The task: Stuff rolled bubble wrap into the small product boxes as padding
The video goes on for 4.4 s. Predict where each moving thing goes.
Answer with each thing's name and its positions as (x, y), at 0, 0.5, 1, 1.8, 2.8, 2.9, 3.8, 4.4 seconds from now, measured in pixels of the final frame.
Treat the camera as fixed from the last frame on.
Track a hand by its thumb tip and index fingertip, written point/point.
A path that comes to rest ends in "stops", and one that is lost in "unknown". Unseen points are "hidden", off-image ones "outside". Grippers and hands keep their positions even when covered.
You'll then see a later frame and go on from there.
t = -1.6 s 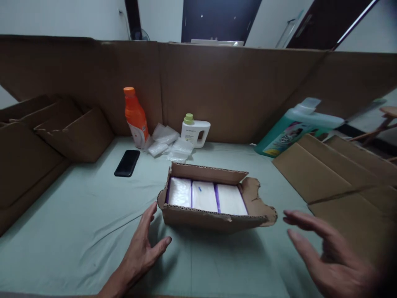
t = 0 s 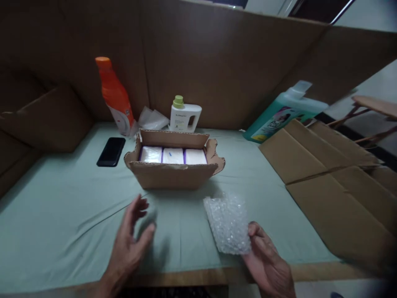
bubble wrap strip: (228, 223) (150, 214) (156, 219) (168, 211) (146, 226) (148, 224) (153, 216) (143, 225)
left hand: (151, 220)/(137, 194) (143, 224)/(138, 231) (127, 225)/(131, 241) (140, 230)/(146, 210) (146, 228)/(144, 205) (136, 221)/(135, 202) (139, 221)/(146, 211) (124, 225)/(108, 202)
right hand: (257, 235)/(251, 236) (217, 230)/(216, 228) (190, 210)/(189, 206) (197, 219)/(195, 209) (156, 249)/(154, 217) (165, 230)/(160, 215) (162, 224)/(156, 217) (167, 221)/(169, 224)

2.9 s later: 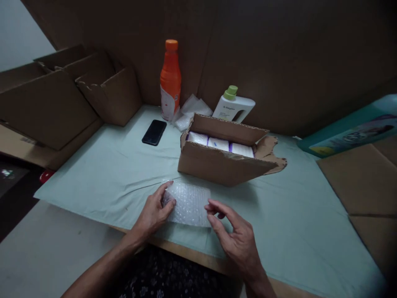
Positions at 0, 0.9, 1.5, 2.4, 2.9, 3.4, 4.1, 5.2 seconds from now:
cardboard box with white and purple packs: (225, 152) (225, 152) (225, 152) (225, 152) (225, 152) (226, 152) (184, 167) (79, 126)
bubble wrap strip: (188, 204) (186, 200) (179, 204) (224, 141) (229, 145) (224, 137) stops
left hand: (175, 199)/(173, 183) (173, 200)/(180, 194) (163, 199)/(151, 176) (199, 137)/(204, 129) (231, 141)/(212, 152) (195, 157)/(189, 134) (150, 199)/(144, 183) (102, 180)/(82, 159)
right hand: (205, 214)/(202, 200) (194, 210)/(189, 202) (205, 207)/(207, 211) (250, 147)/(247, 147) (240, 135)/(244, 143) (241, 168)/(246, 165) (210, 180)/(213, 179) (160, 169)/(154, 164)

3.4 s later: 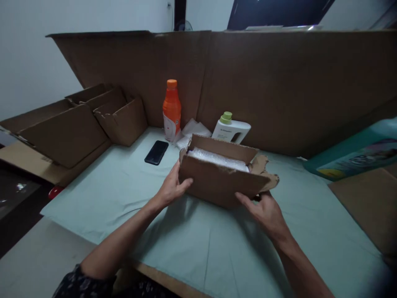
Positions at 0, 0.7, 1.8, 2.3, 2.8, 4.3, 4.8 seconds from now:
cardboard box with white and purple packs: (222, 174) (179, 189) (90, 149) stops
cardboard box with red snack bag: (369, 203) (369, 203) (369, 203) outside (337, 212) hidden (222, 184)
bubble wrap strip: (183, 142) (183, 142) (183, 142) (183, 142) (183, 142) (186, 141) (175, 221)
left hand: (191, 179)/(186, 156) (145, 222)/(141, 204) (102, 199)/(88, 178) (170, 228)/(177, 212) (188, 235)/(191, 211) (180, 146)/(180, 147) (161, 244)/(159, 243)
right hand: (237, 191)/(244, 188) (205, 203)/(210, 202) (158, 190)/(153, 184) outside (365, 234)/(346, 222) unknown

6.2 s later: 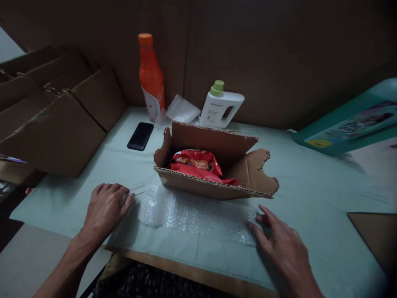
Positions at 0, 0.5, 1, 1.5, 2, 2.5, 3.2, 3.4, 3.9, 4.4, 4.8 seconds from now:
cardboard box with red snack bag: (208, 166) (212, 152) (210, 147) stops
bubble wrap strip: (197, 215) (199, 215) (193, 217) (191, 221) (202, 264) (200, 219) (194, 218) (193, 216) (190, 216) (194, 237) (270, 171)
left hand: (133, 193)/(130, 194) (176, 167)/(175, 161) (159, 216)/(167, 199) (141, 208)/(144, 205) (198, 197)/(216, 185) (182, 231)/(185, 205) (177, 238)/(185, 217) (183, 245)/(188, 221) (178, 220)/(177, 200) (184, 239)/(181, 207) (186, 168)/(197, 143)
right hand: (253, 221)/(257, 206) (226, 180)/(227, 184) (206, 224)/(199, 213) (235, 225)/(235, 223) outside (230, 262)/(225, 228) (208, 250)/(202, 237) (206, 253)/(197, 242) (200, 240)/(195, 226) (205, 244)/(203, 220) (285, 180)/(282, 165)

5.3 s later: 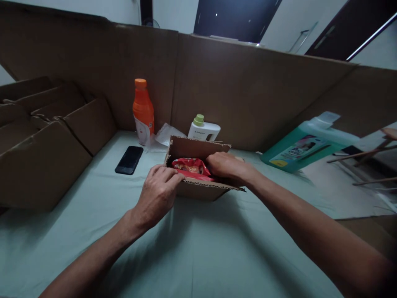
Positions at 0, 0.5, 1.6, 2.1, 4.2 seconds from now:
cardboard box with red snack bag: (200, 172) (200, 170) hidden (88, 167) (106, 128)
cardboard box with several snack packets: (372, 233) (372, 233) hidden hidden (290, 232)
bubble wrap strip: (227, 177) (215, 167) (215, 167) (215, 167) hidden
left hand: (175, 179)/(187, 177) (171, 190)/(162, 162) unknown
right hand: (203, 150)/(209, 157) (221, 188)/(225, 186) unknown

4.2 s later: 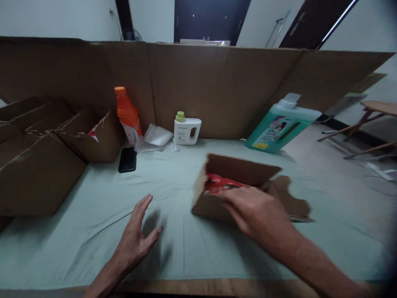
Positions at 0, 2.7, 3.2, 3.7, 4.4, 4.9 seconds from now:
cardboard box with several snack packets: (242, 190) (174, 188) (174, 190) (175, 182) (176, 169) (176, 169)
bubble wrap strip: (158, 136) (158, 136) (158, 136) (220, 150) (189, 234) (187, 230)
left hand: (158, 224)/(154, 198) (145, 210)/(144, 207) (145, 214)/(146, 218) unknown
right hand: (225, 205)/(223, 205) (214, 185)/(210, 181) (177, 152)/(173, 151) (226, 148)/(231, 146) (208, 226)/(207, 229) (206, 220)/(207, 221)

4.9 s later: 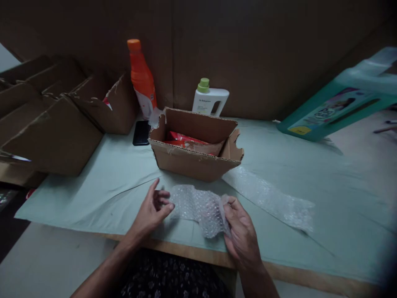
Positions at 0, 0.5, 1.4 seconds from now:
bubble wrap strip: (200, 209) (214, 221) (196, 199)
left hand: (168, 197)/(158, 178) (186, 209)/(194, 192) (173, 167)/(167, 147)
right hand: (224, 203)/(223, 203) (232, 210)/(229, 213) (243, 170)/(243, 159)

